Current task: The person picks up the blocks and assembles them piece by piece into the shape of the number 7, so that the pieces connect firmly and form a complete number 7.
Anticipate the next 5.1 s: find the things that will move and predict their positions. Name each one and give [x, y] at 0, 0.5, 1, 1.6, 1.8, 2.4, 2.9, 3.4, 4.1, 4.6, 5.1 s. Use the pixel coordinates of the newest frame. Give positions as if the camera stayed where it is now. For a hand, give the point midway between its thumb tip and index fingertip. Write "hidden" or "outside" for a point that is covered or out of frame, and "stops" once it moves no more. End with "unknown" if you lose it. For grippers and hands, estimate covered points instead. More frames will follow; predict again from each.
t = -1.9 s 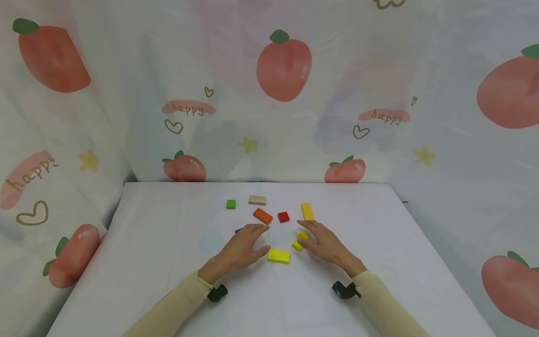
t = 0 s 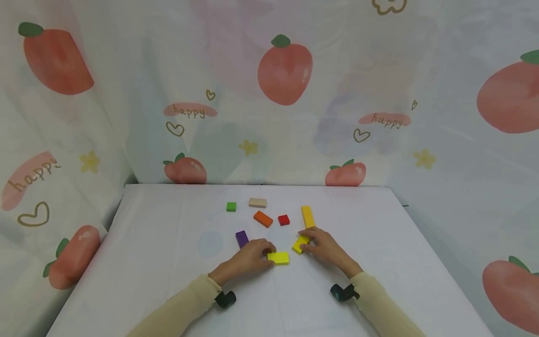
yellow rectangular block: [301, 243] [301, 244] [301, 244] [300, 244] [300, 243] [295, 243] [291, 242] [287, 242] stops
right hand: [308, 240] [310, 241] [310, 243] [310, 243] [309, 243] [304, 242] [300, 242] [297, 241] stops

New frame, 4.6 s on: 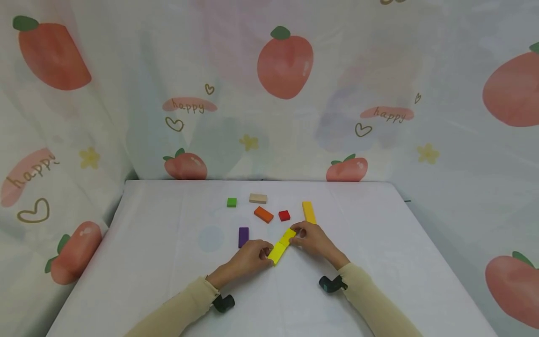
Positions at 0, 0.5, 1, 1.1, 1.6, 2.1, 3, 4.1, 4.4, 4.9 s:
left hand: [283, 255] [285, 255] [287, 255] [287, 255] [288, 255] [288, 254] [292, 247] stops
right hand: [300, 234] [299, 233] [299, 232] [299, 232] [298, 233] [298, 233] [298, 233] [307, 221] [314, 213] [317, 206]

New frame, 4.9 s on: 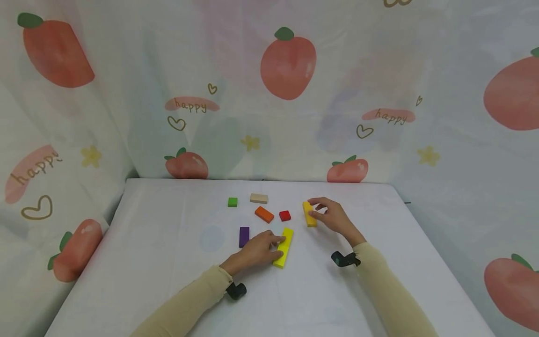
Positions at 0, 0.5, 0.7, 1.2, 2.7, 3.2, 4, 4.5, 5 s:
orange rectangular block: [264, 214] [264, 214] [264, 214] [264, 214] [266, 212] [274, 207] [288, 205] [295, 211] [299, 216]
right hand: [318, 207] [305, 205] [298, 205] [285, 211] [280, 213] [288, 207] [302, 205] [310, 210] [314, 213]

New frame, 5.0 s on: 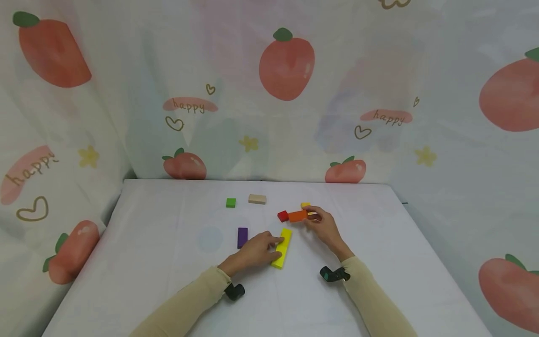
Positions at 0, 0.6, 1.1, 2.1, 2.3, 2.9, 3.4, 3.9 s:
right hand: [313, 214] [312, 216] [310, 214] [307, 213] [307, 214] [305, 216] stops

